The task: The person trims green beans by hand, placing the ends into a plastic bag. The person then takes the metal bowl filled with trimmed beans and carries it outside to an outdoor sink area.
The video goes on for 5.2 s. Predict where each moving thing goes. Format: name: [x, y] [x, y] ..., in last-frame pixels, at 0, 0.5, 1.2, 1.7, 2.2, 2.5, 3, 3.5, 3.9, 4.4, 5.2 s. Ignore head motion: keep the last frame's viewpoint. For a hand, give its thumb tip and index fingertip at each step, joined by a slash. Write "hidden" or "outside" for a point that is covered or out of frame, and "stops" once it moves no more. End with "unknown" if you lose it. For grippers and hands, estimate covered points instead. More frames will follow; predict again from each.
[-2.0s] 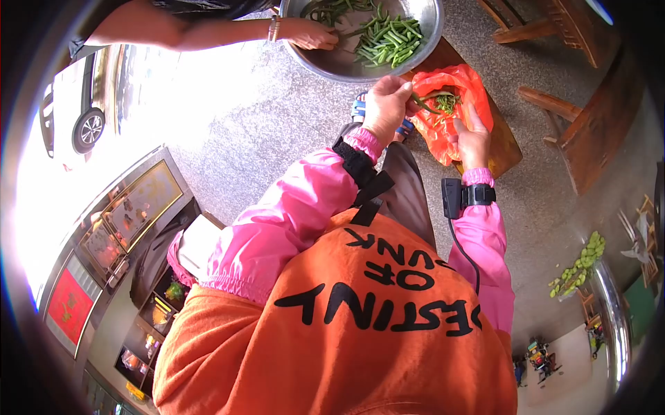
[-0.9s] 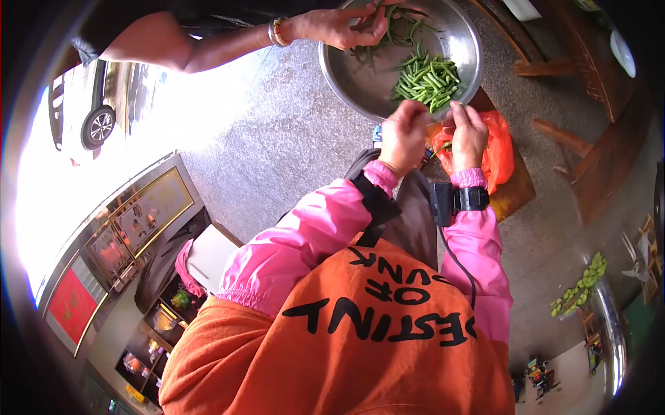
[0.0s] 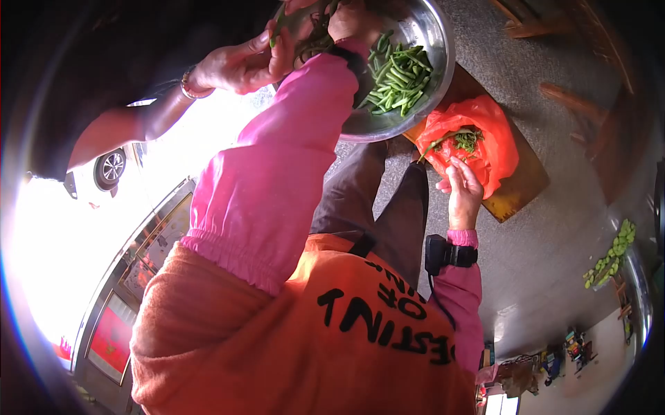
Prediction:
green bean: hidden hidden hidden [498, 217] [478, 198] [461, 205] [465, 220] [464, 195] [434, 174] hidden hidden
left hand: [373, 11]/[364, 7] [413, 81]/[419, 68] [467, 197]/[479, 177] [495, 228]/[497, 214] [482, 201]/[479, 187] [466, 187]/[461, 180] [453, 236]/[465, 222] [460, 185]/[456, 186] [416, 158]/[416, 158] [393, 102]/[382, 84] [399, 16]/[403, 8]
right hand: [453, 167]/[453, 158] [470, 123]/[468, 108] [461, 182]/[470, 170] [500, 221]/[493, 219] [472, 215]/[463, 201] [462, 220]/[457, 212] [462, 220]/[462, 221] [476, 215]/[468, 221] [460, 190]/[458, 171] [445, 194]/[443, 181] [466, 206]/[464, 197]

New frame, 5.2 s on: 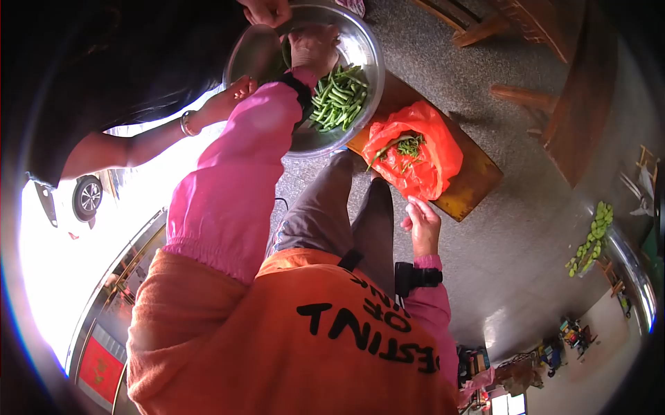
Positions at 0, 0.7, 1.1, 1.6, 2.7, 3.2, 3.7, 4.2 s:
green bean: hidden [327, 157] [399, 181] [369, 190] [357, 193] [367, 185] hidden hidden
left hand: [335, 42]/[338, 34] [377, 192]/[380, 185] [388, 169]/[391, 170] [347, 160]/[355, 158] [341, 157]/[350, 154] [354, 165]/[358, 166] [303, 123]/[303, 119] [290, 58]/[284, 50]
right hand: [412, 204]/[410, 197] [391, 185]/[387, 188] [409, 186]/[404, 187] [387, 215]/[388, 218] [407, 191]/[409, 181] [372, 195]/[373, 194] [349, 144]/[348, 135] [387, 172]/[387, 165]

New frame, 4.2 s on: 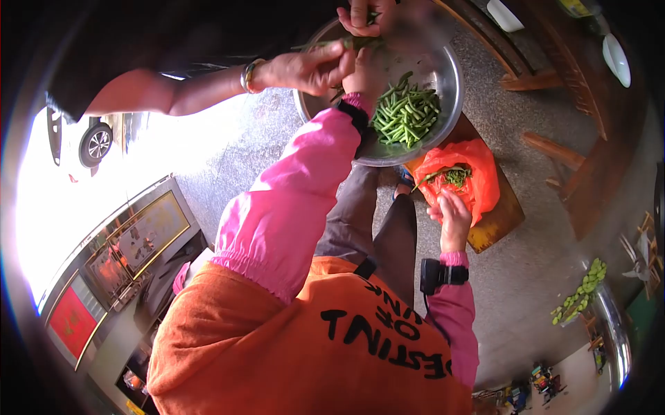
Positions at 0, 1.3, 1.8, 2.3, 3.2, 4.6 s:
green bean: hidden [447, 210] [441, 211] [452, 209] [436, 201] hidden
left hand: [381, 64]/[376, 53] [439, 219]/[442, 211] [449, 182]/[446, 183] [436, 189]/[432, 191] [435, 189]/[432, 191] [358, 79]/[357, 74]
right hand: [444, 197]/[442, 190] [448, 213]/[440, 215] [461, 218]/[455, 211] [475, 219]/[464, 224] [439, 206]/[433, 214] [441, 202]/[439, 197]

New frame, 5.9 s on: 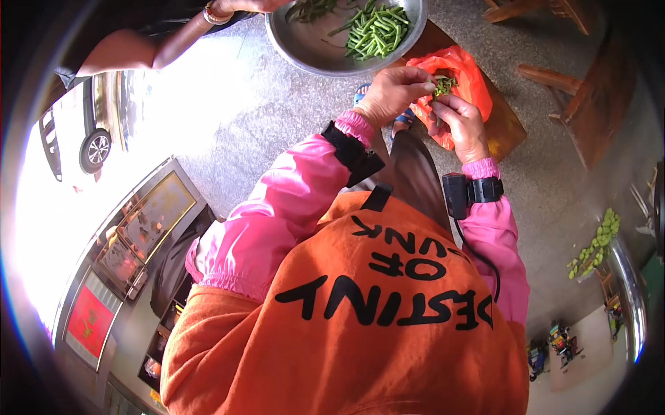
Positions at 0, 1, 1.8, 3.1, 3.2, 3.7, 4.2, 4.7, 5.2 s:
green bean: [433, 95] [407, 83] [410, 86] hidden hidden hidden hidden hidden hidden
green bean: hidden hidden hidden hidden hidden [408, 77] [416, 92] [409, 94] [421, 97]
left hand: [432, 84]/[435, 80] [402, 71]/[408, 76] [405, 76]/[409, 78] [352, 7]/[350, 3] [350, 5]/[347, 2] [396, 93]/[397, 84] [411, 105]/[411, 94] [405, 81]/[404, 81] [409, 77]/[412, 79]
right hand: [437, 102]/[431, 105] [414, 84]/[409, 89] [421, 88]/[414, 86] [440, 108]/[438, 105] [440, 109]/[437, 106] [407, 84]/[404, 89] [420, 97]/[414, 102] [433, 105]/[429, 97] [438, 104]/[433, 106]

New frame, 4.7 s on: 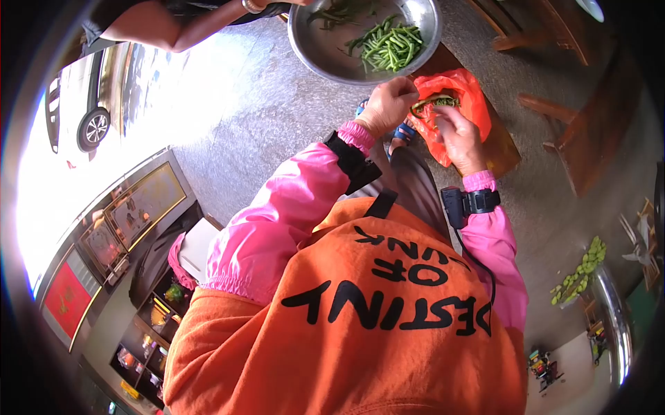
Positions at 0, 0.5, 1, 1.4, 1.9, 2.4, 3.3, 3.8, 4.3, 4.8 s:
green bean: [418, 108] [428, 111] [381, 64] hidden hidden hidden hidden hidden hidden hidden
green bean: hidden hidden hidden hidden hidden hidden [435, 163] [435, 150] [407, 196] [387, 226]
left hand: [416, 95]/[414, 95] [420, 91]/[422, 94] [377, 56]/[378, 54] [358, 28]/[360, 25] [350, 18]/[351, 15] [333, 40]/[342, 28] [421, 169]/[422, 156] [430, 148]/[426, 144] [331, 191]/[336, 192] [278, 201]/[262, 177]
right hand: [439, 120]/[435, 112] [443, 120]/[438, 121] [443, 116]/[444, 105] [460, 124]/[462, 120] [447, 134]/[449, 131] [448, 121]/[447, 117] [434, 159]/[433, 164] [447, 153]/[442, 156] [382, 206]/[377, 190] [397, 241]/[398, 245]

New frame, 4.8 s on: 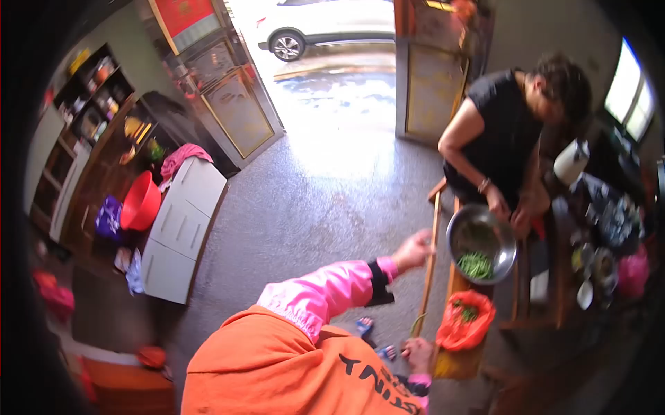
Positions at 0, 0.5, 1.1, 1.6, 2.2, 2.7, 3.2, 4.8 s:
green bean: [417, 326] hidden hidden hidden [462, 335] [467, 337] [485, 303] hidden
left hand: [435, 248]/[435, 234] [428, 255]/[434, 256] [412, 366]/[417, 365] [426, 362]/[429, 359] [471, 317]/[471, 319] [471, 328]/[472, 330] [484, 295]/[485, 298] [489, 247]/[490, 242]
right hand: [410, 340]/[408, 343] [428, 355]/[423, 358] [415, 366]/[412, 366] [435, 359]/[428, 360] [448, 356]/[446, 352] [464, 343]/[460, 346] [486, 308]/[481, 308] [480, 317]/[478, 318]

